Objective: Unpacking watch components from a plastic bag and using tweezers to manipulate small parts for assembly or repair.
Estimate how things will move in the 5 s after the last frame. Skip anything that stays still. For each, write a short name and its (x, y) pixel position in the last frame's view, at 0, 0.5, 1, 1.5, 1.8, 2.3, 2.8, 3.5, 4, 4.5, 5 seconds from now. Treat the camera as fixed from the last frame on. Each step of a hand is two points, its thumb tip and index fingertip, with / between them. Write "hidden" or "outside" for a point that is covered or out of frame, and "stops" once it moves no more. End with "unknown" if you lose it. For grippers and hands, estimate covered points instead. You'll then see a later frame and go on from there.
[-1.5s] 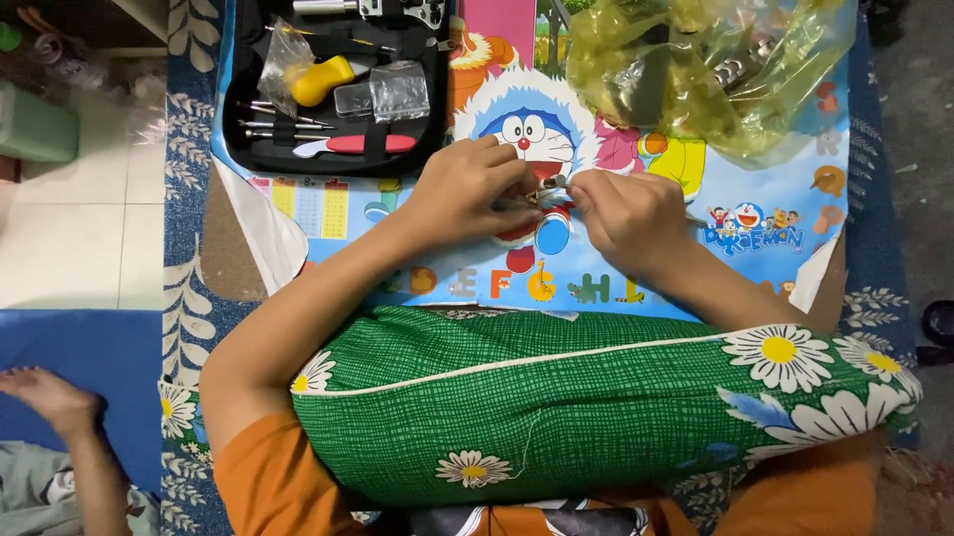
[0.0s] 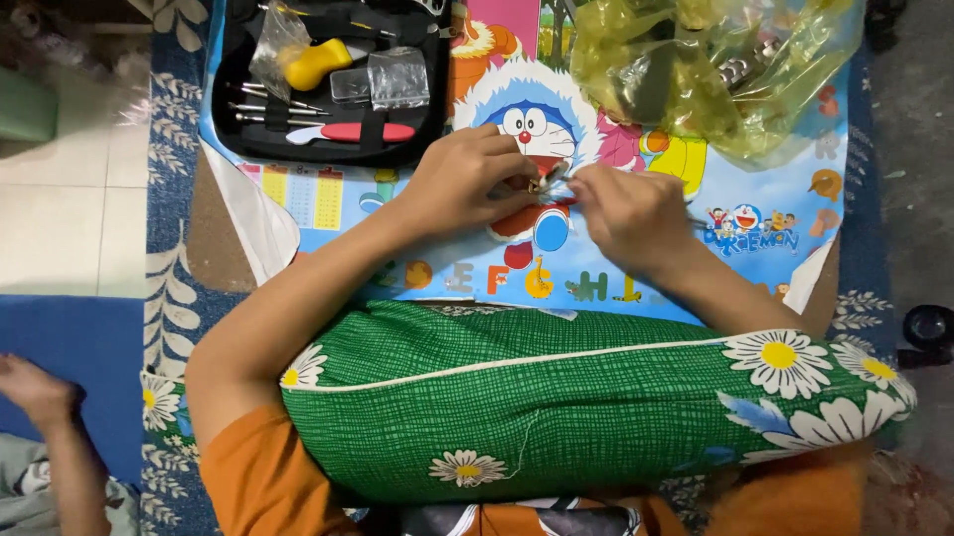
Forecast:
small metal wristwatch: (543, 185) (542, 188) (543, 186) (544, 188) (543, 189) (544, 197) (542, 192) (567, 152) (557, 139) (555, 140) (554, 147)
metal tweezers: (629, 205) (635, 201) (636, 201) (632, 205) (631, 205) (638, 216) (633, 212) (656, 180) (648, 154) stops
left hand: (533, 196)/(531, 178) (532, 194)/(535, 177) (528, 196)/(537, 176) (530, 197)/(538, 175) (531, 197)/(536, 177) (533, 197)/(535, 177) (531, 197)/(531, 176) (549, 165)/(548, 144) (545, 156)/(545, 141) stops
right hand: (579, 181)/(585, 184) (591, 188)/(597, 191) (573, 191)/(575, 183) (569, 193)/(565, 184) (567, 196)/(565, 186) (564, 211)/(569, 200) (564, 205)/(573, 196) (600, 155)/(608, 169) (584, 134)/(603, 147) (587, 139)/(605, 154) (582, 149)/(597, 155)

